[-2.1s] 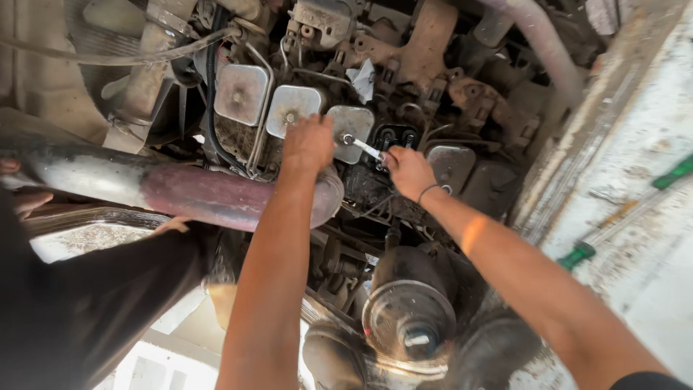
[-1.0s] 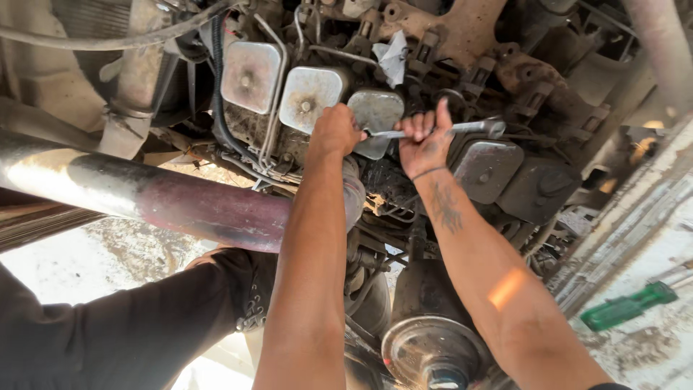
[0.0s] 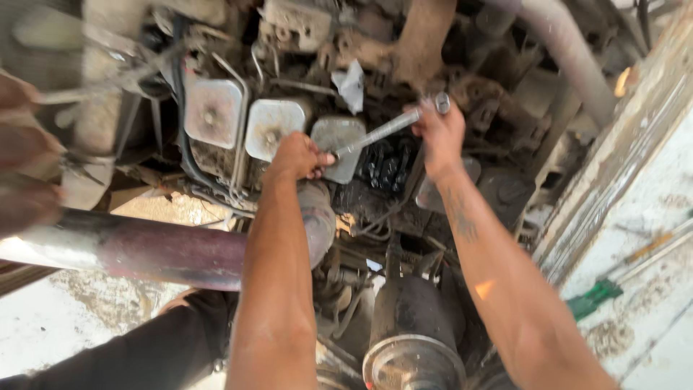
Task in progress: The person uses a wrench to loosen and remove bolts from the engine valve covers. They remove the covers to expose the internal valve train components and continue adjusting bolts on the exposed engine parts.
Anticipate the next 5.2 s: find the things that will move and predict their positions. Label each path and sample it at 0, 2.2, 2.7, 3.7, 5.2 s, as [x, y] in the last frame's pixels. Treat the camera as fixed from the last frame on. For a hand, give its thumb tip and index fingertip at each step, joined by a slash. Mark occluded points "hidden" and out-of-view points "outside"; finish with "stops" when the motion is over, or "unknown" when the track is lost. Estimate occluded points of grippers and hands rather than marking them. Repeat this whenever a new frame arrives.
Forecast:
silver ring wrench: [388, 129] [348, 128] [403, 147] [308, 184] hidden
left hand: [333, 160]/[324, 162] [211, 239]/[208, 256] [210, 236]/[209, 250] [216, 238]/[213, 251] [216, 236]/[213, 252]
right hand: [431, 98]/[430, 97] [372, 78]/[349, 93] [439, 133]/[438, 134] [295, 207]/[283, 208] [315, 146]/[312, 138]

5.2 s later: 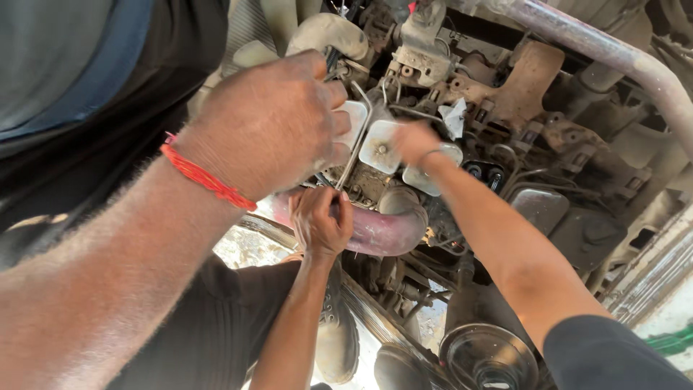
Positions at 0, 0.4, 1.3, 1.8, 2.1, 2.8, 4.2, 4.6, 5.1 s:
silver ring wrench: hidden [389, 158] [486, 177] [429, 120] [383, 181] [394, 203] [392, 234] [391, 230] [371, 212]
left hand: [345, 194]/[338, 207] [346, 194]/[339, 204] [344, 195]/[337, 204] [343, 195]/[337, 203] [345, 192]/[339, 202] [366, 211]/[362, 180] [376, 202]/[353, 213] [374, 198]/[354, 211] [368, 202]/[361, 190]
right hand: [405, 154]/[403, 147] [399, 156]/[394, 156] [485, 170]/[489, 173] [428, 131]/[424, 136] [378, 184]/[375, 186] [396, 203]/[396, 198] [429, 161]/[437, 170] [432, 171]/[432, 173] [421, 246]/[394, 246]

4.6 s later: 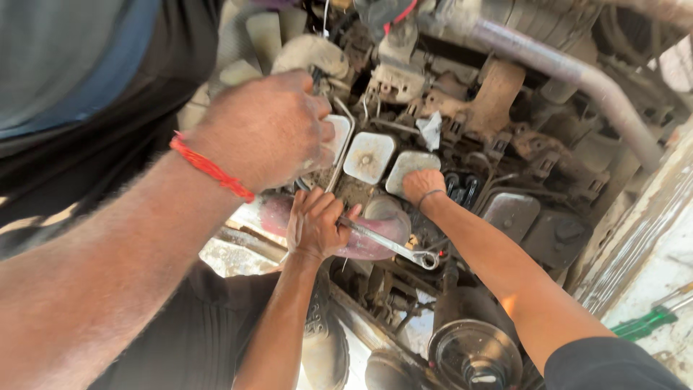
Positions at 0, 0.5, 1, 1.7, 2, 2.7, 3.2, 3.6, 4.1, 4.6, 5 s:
silver ring wrench: [374, 236] [355, 219] [447, 144] [478, 186] [399, 134] [463, 144] [465, 184] [452, 209] [463, 145] [451, 210] [396, 136]
left hand: [358, 206]/[338, 218] [351, 211]/[345, 199] [354, 200]/[340, 174] [353, 201]/[345, 182] stops
right hand: [410, 183]/[411, 186] [403, 247]/[378, 248] [440, 155]/[452, 149] [419, 177]/[427, 178] [413, 175]/[418, 173] [418, 177]/[426, 178] [419, 167]/[427, 175] [415, 174]/[425, 180] [412, 171]/[424, 167] [411, 174]/[422, 183] [402, 184]/[410, 178]

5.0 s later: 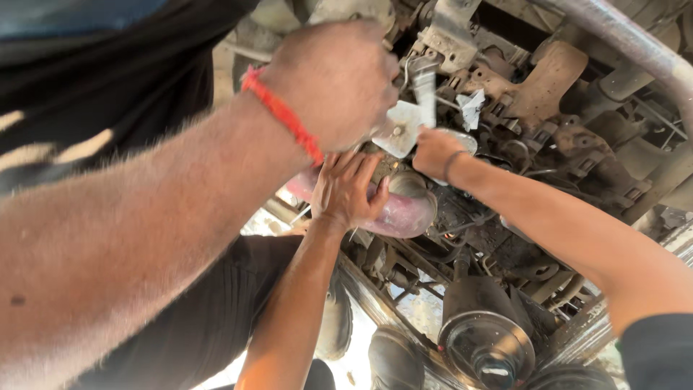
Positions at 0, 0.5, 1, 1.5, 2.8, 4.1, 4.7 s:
silver ring wrench: [428, 114] [443, 210] [401, 123] [463, 212] [455, 211] hidden hidden
left hand: [384, 178]/[379, 156] [381, 180]/[375, 158] [383, 175]/[378, 152] [382, 178]/[375, 157] [382, 178]/[375, 158] [361, 179]/[353, 161] [389, 190]/[372, 158]
right hand: [425, 166]/[434, 161] [435, 161]/[435, 173] [426, 159]/[430, 153] [439, 160]/[440, 172] [434, 163]/[443, 170] [460, 148]/[463, 141] [431, 159]/[424, 153]

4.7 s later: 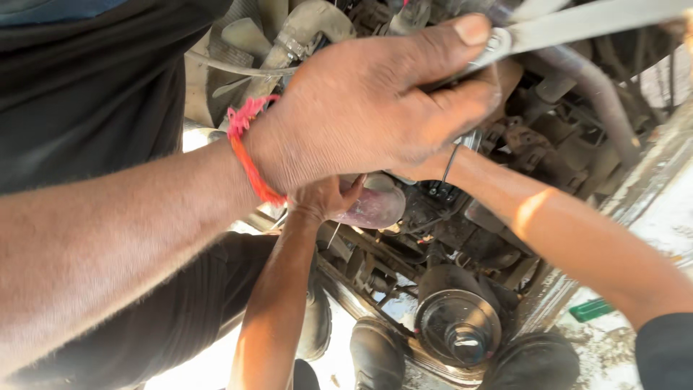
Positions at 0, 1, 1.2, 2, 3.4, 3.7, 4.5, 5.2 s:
silver ring wrench: hidden [355, 205] [361, 202] [378, 195] [328, 157] [327, 163] [339, 158] [385, 134]
left hand: [366, 182]/[350, 154] [532, 111]/[488, 131] [545, 61]/[505, 120] [469, 54]/[466, 42] [338, 174]/[332, 157] [332, 180]/[332, 160] [342, 174]/[330, 176] [366, 167]/[345, 162]
right hand: [403, 158]/[397, 154] [407, 166]/[407, 140] [403, 168]/[401, 140] [406, 171]/[408, 129] outside outside [455, 146]/[450, 128] [401, 112]/[392, 116]

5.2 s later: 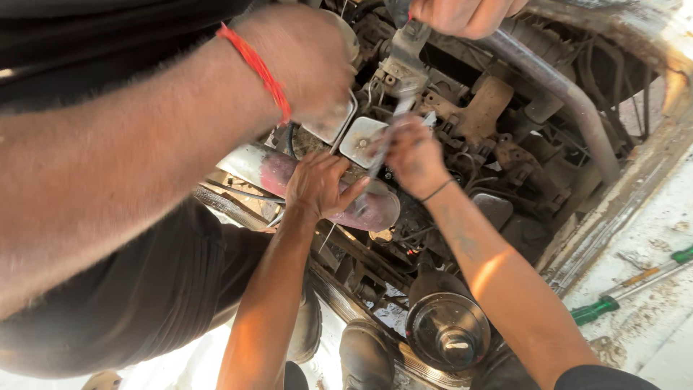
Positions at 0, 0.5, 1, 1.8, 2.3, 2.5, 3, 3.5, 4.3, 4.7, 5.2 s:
silver ring wrench: [386, 146] hidden hidden [413, 164] [410, 155] [413, 156] [376, 162] [396, 169] [380, 134] [332, 169] [340, 98]
left hand: [366, 178]/[345, 172] [409, 178]/[400, 176] [390, 177]/[375, 181] [401, 178]/[372, 161] [391, 181]/[374, 173] [395, 181]/[369, 169] [367, 171]/[355, 165] [362, 174]/[351, 173] [343, 175]/[337, 165] [375, 188]/[367, 168] [363, 183]/[358, 173]
right hand: [402, 126]/[393, 129] [380, 165]/[382, 163] [378, 160]/[383, 169] [431, 172]/[431, 165] [394, 157]/[397, 154] [381, 154]/[380, 154] [379, 157]/[377, 163] [396, 170]/[402, 179] [422, 141]/[425, 146] [339, 133]/[340, 115] [349, 105]/[343, 102]

